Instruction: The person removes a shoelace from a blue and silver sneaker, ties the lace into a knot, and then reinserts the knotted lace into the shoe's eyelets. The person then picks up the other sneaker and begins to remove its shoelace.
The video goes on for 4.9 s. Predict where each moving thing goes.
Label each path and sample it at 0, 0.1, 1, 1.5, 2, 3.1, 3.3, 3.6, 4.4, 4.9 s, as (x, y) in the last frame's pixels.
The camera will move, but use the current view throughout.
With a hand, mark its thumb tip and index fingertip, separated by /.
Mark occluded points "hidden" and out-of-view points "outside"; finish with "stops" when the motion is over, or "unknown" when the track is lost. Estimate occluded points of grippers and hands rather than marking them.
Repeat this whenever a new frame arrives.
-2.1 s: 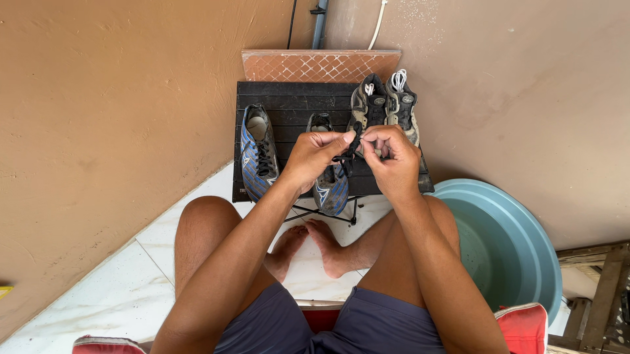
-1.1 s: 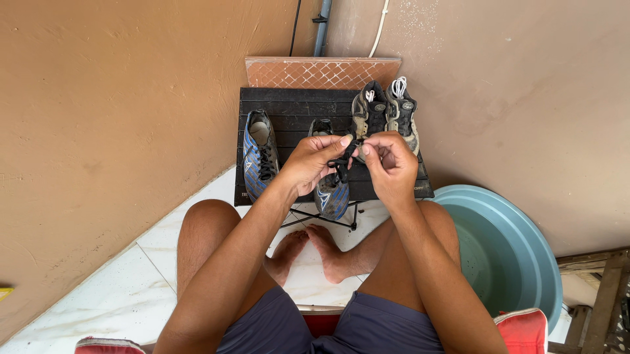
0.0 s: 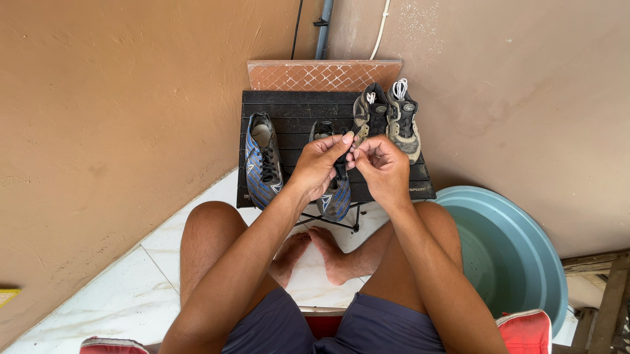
bundled black shoelace: (344, 157) (342, 158) (337, 149) (341, 144) (389, 135) (339, 148) (342, 148) (343, 154) stops
left hand: (348, 137)/(357, 143) (345, 135)/(355, 140) (334, 131)/(340, 135) (331, 129)/(340, 128) (330, 163)/(325, 149) (329, 175)/(323, 168) (322, 178)/(330, 174) (322, 172)/(323, 162) (319, 165)/(319, 162) (321, 155)/(320, 151)
right hand: (355, 151)/(357, 151) (355, 151)/(357, 151) (353, 156)/(355, 156) (347, 157)/(350, 142) (380, 136)/(380, 134) (340, 152)/(331, 143) (341, 151)/(332, 146) (342, 156)/(333, 154) (347, 161)/(338, 159) (344, 157)/(334, 150)

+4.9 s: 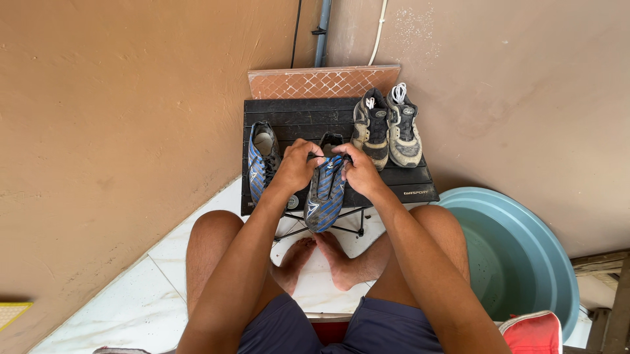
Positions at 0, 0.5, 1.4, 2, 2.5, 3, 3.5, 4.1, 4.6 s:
left hand: (322, 161)/(321, 157) (327, 172)/(324, 170) (333, 219)/(330, 213) (344, 219)/(338, 212) (344, 218)/(337, 214) (344, 219)/(338, 215) (345, 212)/(337, 213) (338, 167)/(329, 157) (342, 166)/(327, 149)
right hand: (345, 162)/(334, 156) (348, 174)/(337, 175) (339, 155)/(334, 145) (332, 158)/(334, 148) (336, 159)/(332, 156) (333, 160)/(329, 156) (332, 161)/(333, 157) (341, 158)/(345, 155) (342, 151)/(346, 140)

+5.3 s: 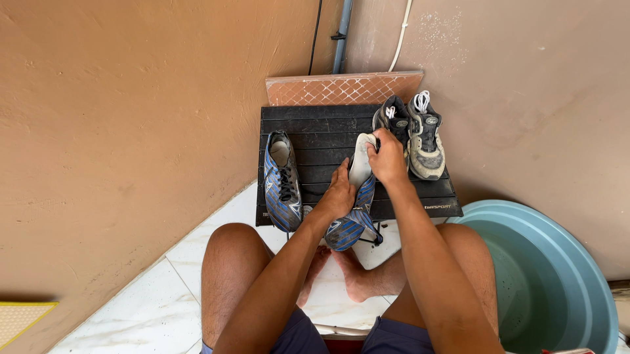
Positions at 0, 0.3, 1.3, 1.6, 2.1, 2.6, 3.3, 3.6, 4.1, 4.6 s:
bundled black shoelace: hidden hidden hidden hidden hidden (374, 150) (355, 169) (353, 165) (362, 161) (370, 167)
left hand: (351, 185)/(345, 158) (350, 181)/(342, 156) (347, 175)/(343, 157) (348, 176)/(344, 152) (356, 181)/(372, 160) (345, 166)/(359, 149) (351, 218)/(353, 209) (353, 213)/(349, 205) (355, 194)/(353, 185) (356, 176)/(352, 172)
right hand: (365, 146)/(373, 139) (353, 165)/(368, 145) (356, 159)/(366, 150) (359, 159)/(367, 149) (392, 133)/(384, 134) (367, 145)/(368, 139) (368, 155)/(364, 149) (350, 169)/(361, 160) (363, 167)/(367, 162) (375, 172)/(365, 168)

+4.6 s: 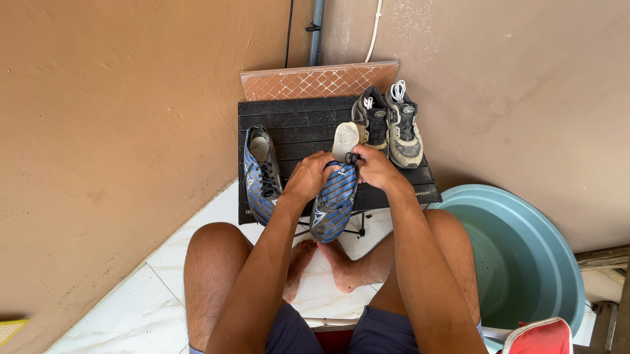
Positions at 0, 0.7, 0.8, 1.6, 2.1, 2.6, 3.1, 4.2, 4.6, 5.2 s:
left hand: (339, 168)/(334, 164) (328, 184)/(334, 169) (323, 179)/(329, 167) (327, 197)/(331, 185) (333, 208)/(342, 171) (328, 202)/(328, 196) (331, 194)/(347, 168) (332, 179)/(328, 172) (330, 204)/(334, 174) (332, 192)/(328, 176)
right hand: (357, 163)/(347, 160) (361, 166)/(349, 162) (361, 168)/(347, 162) (359, 170)/(351, 169) (354, 167)/(348, 169) (361, 173)/(351, 173) (357, 169)/(347, 168) (355, 169)/(344, 165) (350, 166)/(343, 165) (346, 154)/(343, 148)

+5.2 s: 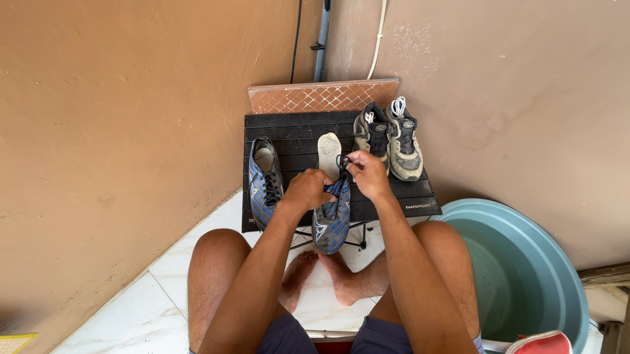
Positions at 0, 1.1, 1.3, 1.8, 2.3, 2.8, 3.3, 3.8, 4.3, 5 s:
blue and silver sneaker: (332, 206) (333, 206) (330, 206) (334, 180) (336, 152) (335, 148) stops
blue and silver sneaker: (266, 184) (266, 184) (266, 184) (266, 184) (266, 184) (272, 186) (298, 195) (311, 201) stops
bundled black shoelace: (344, 164) (335, 159) (333, 111) stops
black shoelace: (272, 189) (272, 189) hidden hidden hidden hidden hidden (317, 201) stops
left hand: (333, 203)/(330, 187) (325, 171)/(327, 169) (292, 147)/(290, 141) (280, 143)/(277, 138) (282, 145)/(275, 139) (294, 180)/(245, 147) (315, 201)/(279, 155) (301, 197)/(291, 198) (263, 162)/(262, 161) (285, 187)/(307, 170)
right hand: (347, 166)/(345, 161) (340, 159)/(339, 155) (330, 200)/(331, 186) (336, 171)/(334, 161) (340, 140)/(338, 133) (338, 142)/(331, 119) (321, 196)/(318, 183) (323, 191)/(324, 185) (320, 195)/(328, 199) (318, 182)/(318, 176)

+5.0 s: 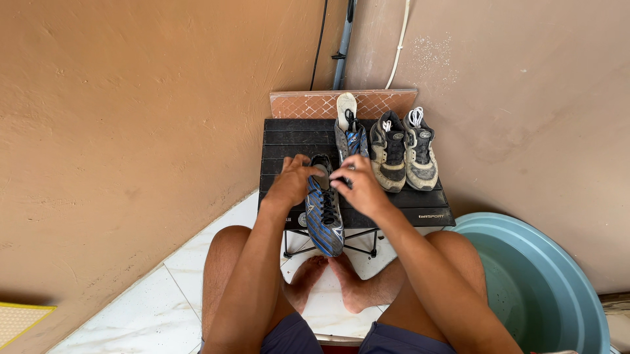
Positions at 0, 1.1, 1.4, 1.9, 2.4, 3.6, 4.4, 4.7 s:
left hand: (300, 189)/(322, 175) (309, 196)/(317, 188) (310, 197)/(319, 189) (310, 196)/(319, 187) (311, 194)/(318, 188) (313, 197)/(319, 187) (318, 198)/(326, 190) (329, 195)/(328, 191)
right hand: (333, 187)/(333, 181) (350, 203)/(350, 204) (354, 193)/(353, 191) (322, 196)/(327, 194) (348, 202)/(352, 199) (328, 195)/(331, 195) (362, 193)/(350, 187) (343, 188)/(333, 187)

